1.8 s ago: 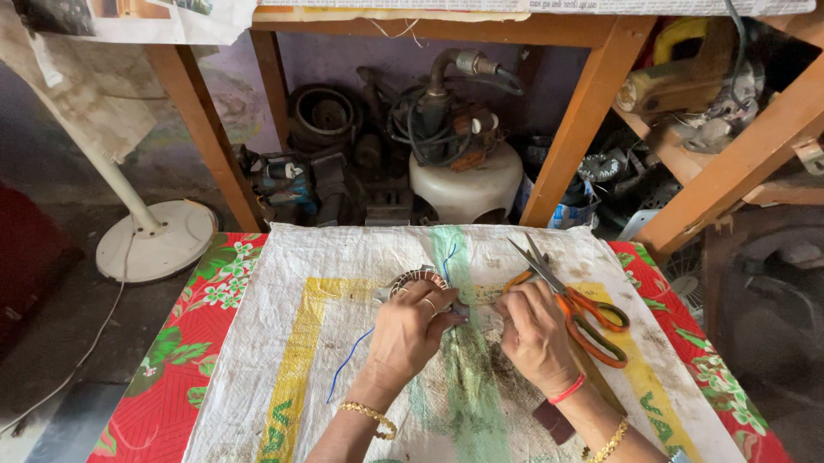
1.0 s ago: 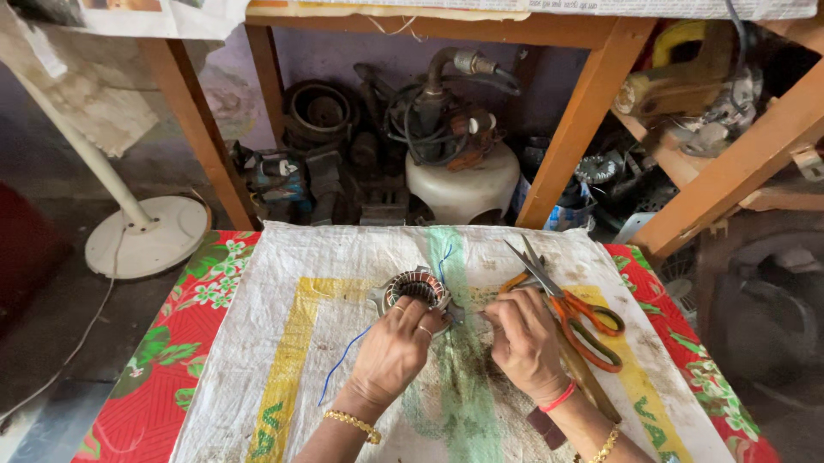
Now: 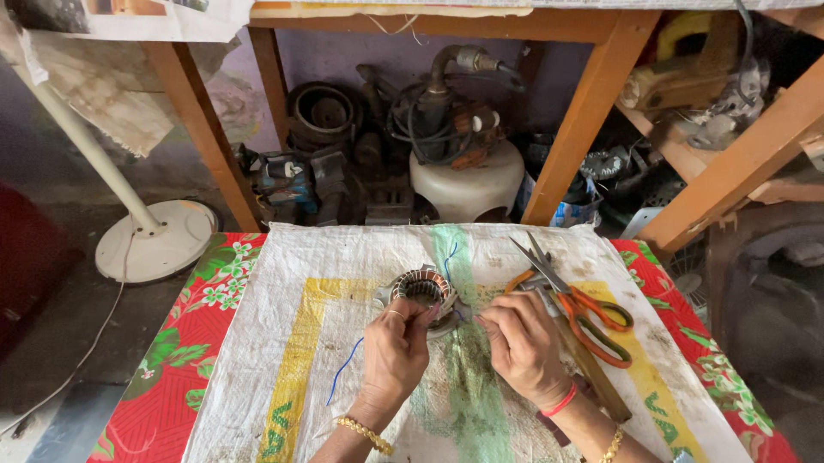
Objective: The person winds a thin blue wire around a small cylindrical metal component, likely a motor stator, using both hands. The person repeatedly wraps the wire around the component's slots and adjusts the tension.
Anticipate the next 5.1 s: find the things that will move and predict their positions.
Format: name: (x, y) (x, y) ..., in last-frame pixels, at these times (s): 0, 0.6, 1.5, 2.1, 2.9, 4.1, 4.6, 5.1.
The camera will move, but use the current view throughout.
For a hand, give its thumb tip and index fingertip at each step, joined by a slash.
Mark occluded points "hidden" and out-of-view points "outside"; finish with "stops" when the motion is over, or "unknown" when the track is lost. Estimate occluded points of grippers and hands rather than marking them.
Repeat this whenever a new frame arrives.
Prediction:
left hand: (426, 312)/(419, 317) (433, 320)/(427, 323) (443, 326)/(435, 329) (433, 318)/(428, 323) (443, 323)/(435, 327) (448, 324)/(439, 333) (449, 327)/(441, 330) (442, 319)/(433, 328)
right hand: (486, 316)/(489, 312) (484, 316)/(491, 307) (469, 329)/(469, 334) (467, 335)/(467, 315) (465, 329)/(471, 330) (471, 338)/(465, 327) (475, 325)/(472, 343) (449, 342)/(459, 314)

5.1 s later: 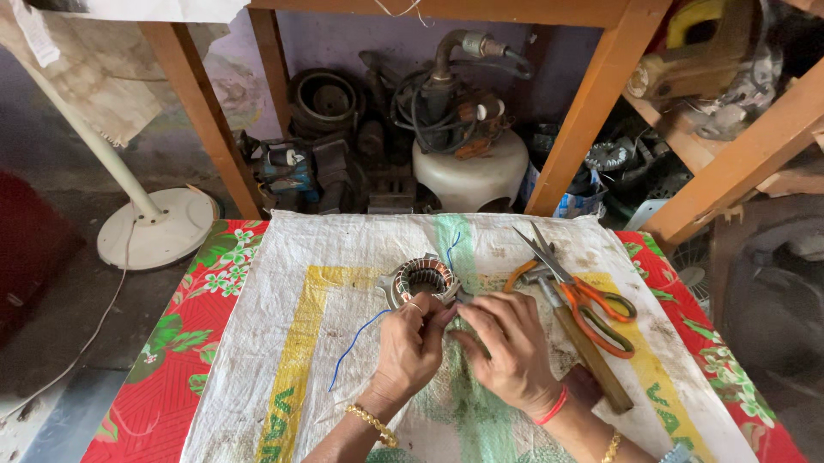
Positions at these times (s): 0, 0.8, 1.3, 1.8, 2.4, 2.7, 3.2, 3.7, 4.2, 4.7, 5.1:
motor stator with copper windings and wire leads: (422, 287) (434, 299) (423, 297) stops
left hand: (447, 309)/(438, 318) (428, 242)/(422, 246) (424, 247)/(417, 262) (428, 247)/(421, 261) (428, 243)/(424, 255) (426, 240)/(420, 252) (428, 238)/(422, 254) (431, 238)/(424, 250) (426, 233)/(418, 248) (430, 233)/(420, 248) (421, 228)/(412, 241)
right hand: (455, 332)/(466, 304) (443, 249)/(454, 260) (455, 253)/(460, 226) (449, 258)/(452, 257) (453, 236)/(451, 243) (439, 271)/(435, 241) (449, 252)/(446, 250) (455, 239)/(465, 266) (439, 262)/(440, 235) (449, 239)/(460, 253) (472, 231)/(475, 257)

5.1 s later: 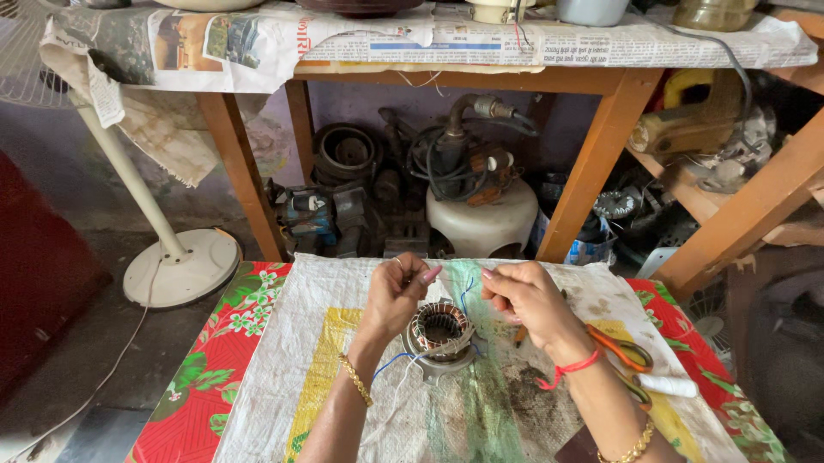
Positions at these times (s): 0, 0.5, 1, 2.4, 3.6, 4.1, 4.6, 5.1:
left hand: (437, 270)/(429, 282) (434, 271)/(428, 282) (435, 268)/(428, 283) (435, 268)/(428, 283) (437, 268)/(428, 282) (435, 268)/(427, 284) (440, 277)/(433, 288) (445, 313)/(447, 303)
right hand: (485, 274)/(489, 299) (450, 300)/(458, 278) (468, 288)/(463, 280) (459, 296)/(462, 272) (500, 265)/(503, 269) (468, 289)/(470, 281) (469, 289)/(486, 301) (450, 303)/(461, 307)

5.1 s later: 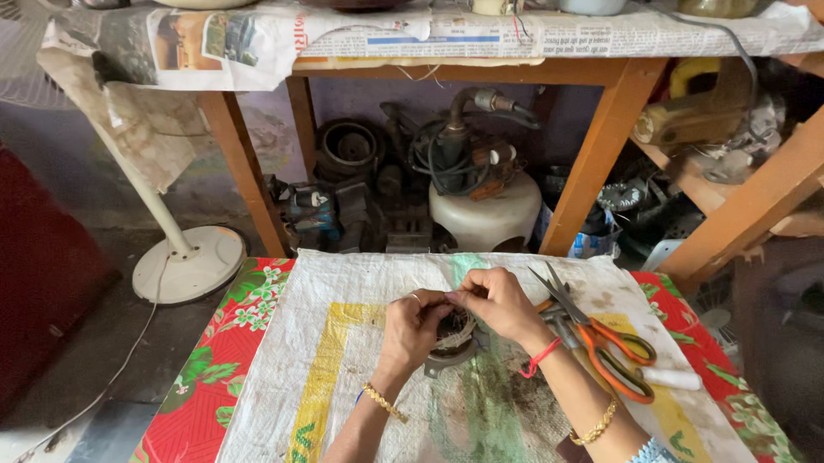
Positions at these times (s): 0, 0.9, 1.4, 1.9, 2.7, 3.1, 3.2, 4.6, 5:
right hand: (451, 297)/(462, 302) (464, 284)/(464, 277) (474, 299)/(463, 289) (475, 308)/(462, 301) (474, 314)/(457, 303) (461, 306)/(466, 307) (464, 303)/(472, 311) (465, 308)/(458, 303) (460, 303)/(475, 314)

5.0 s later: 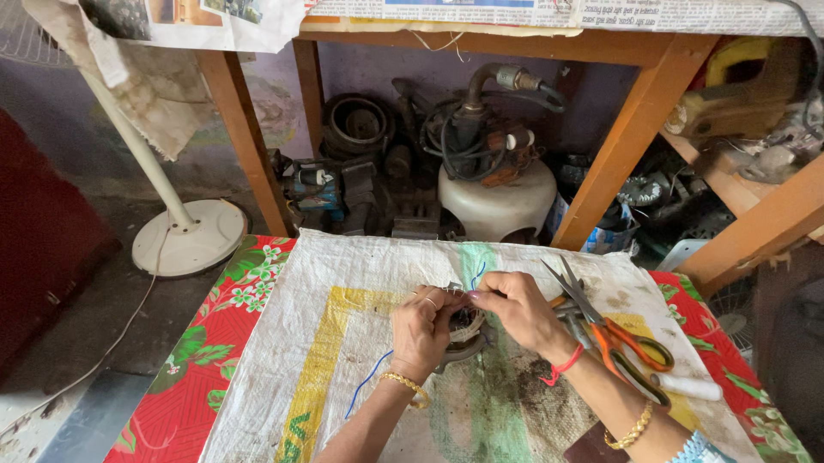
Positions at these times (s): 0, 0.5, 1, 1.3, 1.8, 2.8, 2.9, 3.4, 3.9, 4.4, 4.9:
right hand: (473, 296)/(488, 309) (496, 276)/(491, 265) (484, 296)/(475, 291) (480, 300)/(474, 294) (472, 295)/(480, 312) (486, 292)/(482, 287) (488, 292)/(484, 289) (483, 299)/(477, 296) (471, 297)/(477, 295) (493, 269)/(498, 288) (478, 300)/(477, 288)

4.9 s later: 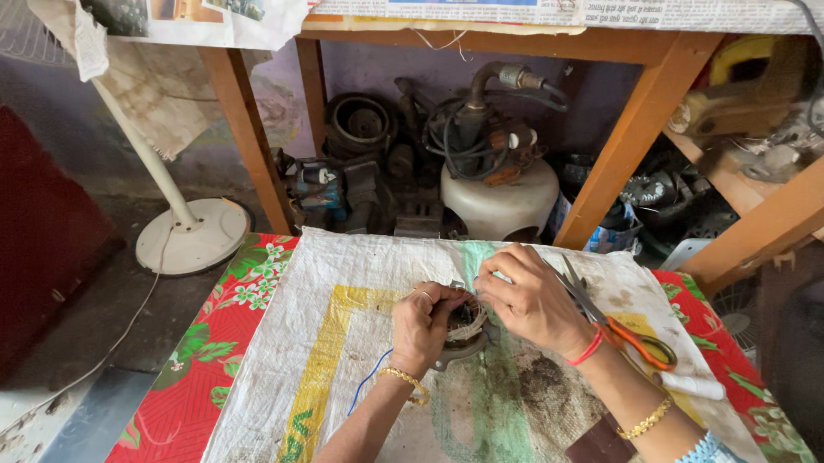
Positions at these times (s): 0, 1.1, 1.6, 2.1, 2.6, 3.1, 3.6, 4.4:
right hand: (480, 298)/(478, 286) (492, 276)/(490, 298) (490, 297)/(486, 289) (479, 301)/(478, 295) (468, 306)/(482, 303) (495, 274)/(495, 300) (484, 299)/(483, 292) (481, 301)/(483, 297)

